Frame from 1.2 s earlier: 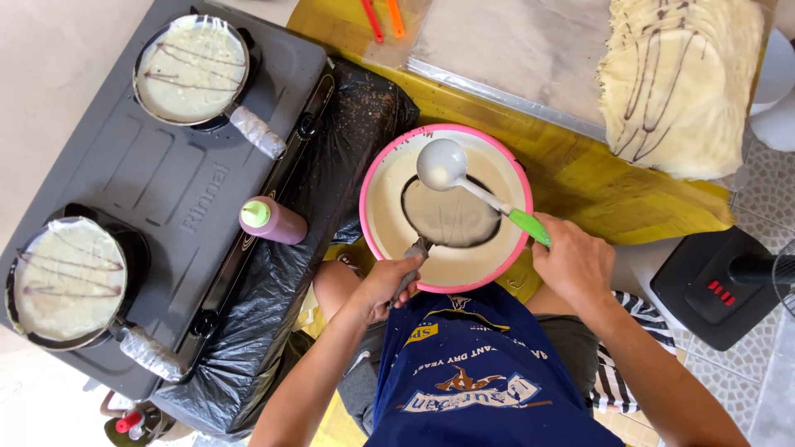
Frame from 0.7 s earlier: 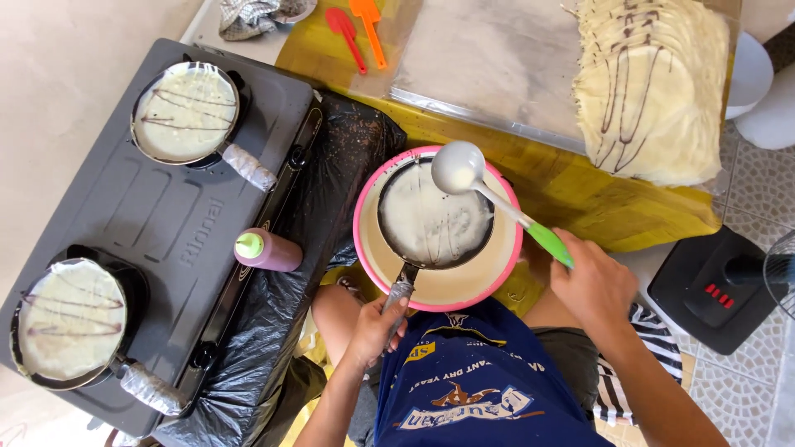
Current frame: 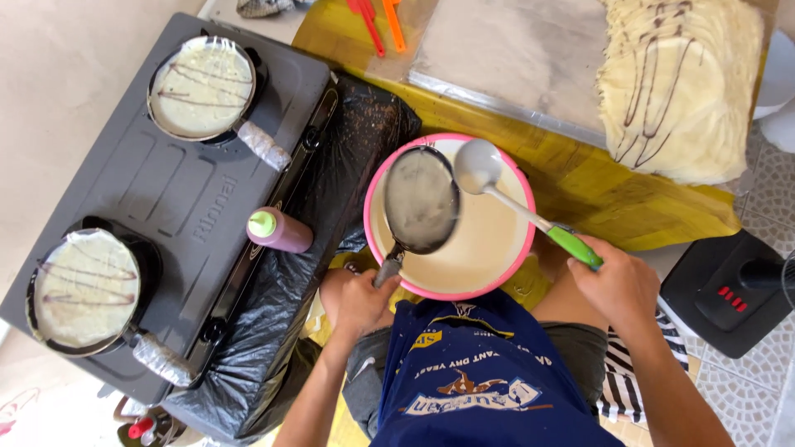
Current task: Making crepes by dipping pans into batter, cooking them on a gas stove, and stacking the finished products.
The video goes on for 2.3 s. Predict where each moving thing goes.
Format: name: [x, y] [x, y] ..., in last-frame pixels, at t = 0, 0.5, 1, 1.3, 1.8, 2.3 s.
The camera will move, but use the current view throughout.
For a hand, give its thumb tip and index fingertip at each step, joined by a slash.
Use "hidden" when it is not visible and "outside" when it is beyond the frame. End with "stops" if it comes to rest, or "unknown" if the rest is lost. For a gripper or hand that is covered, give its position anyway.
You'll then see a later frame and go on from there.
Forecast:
ladle with green handle: [515, 206] [502, 258] [503, 269] [475, 292] stops
small black pan with plain batter coating: [420, 201] [444, 224] [445, 222] [431, 229] [408, 234] [111, 255]
small black pan with chocolate-drizzled crepe: [84, 292] [84, 292] [84, 292] [84, 292] [77, 286] [240, 95]
left hand: [396, 279]/[384, 291] [388, 283]/[375, 290] [392, 286]/[386, 289] [390, 291]/[385, 290] [358, 291]/[360, 293] [184, 334]/[205, 335]
right hand: [577, 264]/[581, 240] [547, 288]/[542, 272] [520, 291]/[524, 276] [407, 321]/[410, 309] [141, 337]/[147, 351] [386, 221]/[347, 214]

